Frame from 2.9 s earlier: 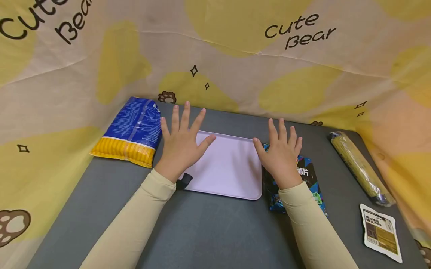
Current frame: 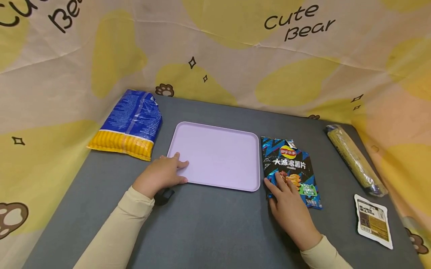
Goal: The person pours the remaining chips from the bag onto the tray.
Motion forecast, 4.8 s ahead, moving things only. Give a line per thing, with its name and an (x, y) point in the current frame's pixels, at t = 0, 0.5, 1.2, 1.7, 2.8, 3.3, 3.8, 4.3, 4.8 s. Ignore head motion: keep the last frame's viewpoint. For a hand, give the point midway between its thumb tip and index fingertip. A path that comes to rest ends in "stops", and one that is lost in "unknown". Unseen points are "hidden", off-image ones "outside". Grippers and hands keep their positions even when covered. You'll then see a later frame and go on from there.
blue and black chip bag: (291, 171) (293, 171) (292, 170) (293, 160) (290, 160) (280, 159) (244, 145) (231, 144) (227, 145)
right hand: (265, 190) (266, 187) (269, 182) (283, 178) (309, 176) (303, 168) (273, 145) (256, 139) (250, 146)

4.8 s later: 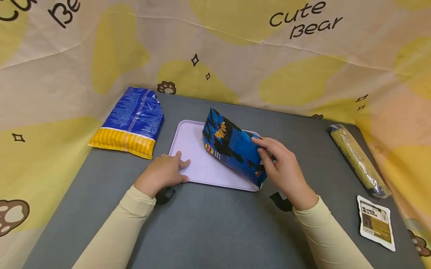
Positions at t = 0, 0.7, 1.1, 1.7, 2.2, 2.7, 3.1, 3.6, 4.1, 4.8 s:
blue and black chip bag: (235, 148) (233, 138) (232, 121) (222, 133) (231, 122) (227, 136) (229, 131) (236, 128) (234, 135) (236, 128)
right hand: (254, 146) (252, 128) (256, 106) (238, 120) (252, 106) (239, 123) (243, 119) (253, 112) (246, 119) (253, 114)

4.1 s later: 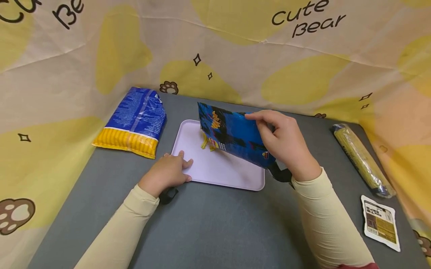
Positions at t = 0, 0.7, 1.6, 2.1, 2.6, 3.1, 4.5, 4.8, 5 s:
blue and black chip bag: (236, 134) (238, 128) (242, 136) (244, 137) (248, 139) (252, 139) (253, 141) (255, 139) (251, 153)
right hand: (248, 119) (256, 114) (252, 121) (254, 122) (258, 126) (263, 125) (261, 127) (261, 124) (254, 133)

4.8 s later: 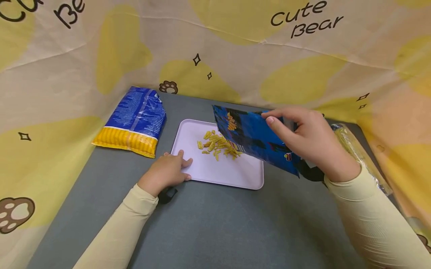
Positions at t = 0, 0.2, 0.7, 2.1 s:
blue and black chip bag: (254, 137) (250, 151) (249, 154) (259, 141)
right hand: (260, 123) (254, 132) (253, 136) (266, 125)

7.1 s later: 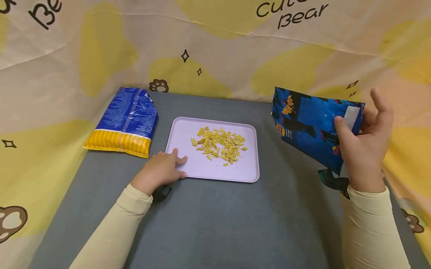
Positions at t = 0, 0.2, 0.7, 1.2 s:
blue and black chip bag: (315, 129) (323, 124) (299, 142) (297, 157)
right hand: (347, 106) (340, 120) (298, 159) (278, 177)

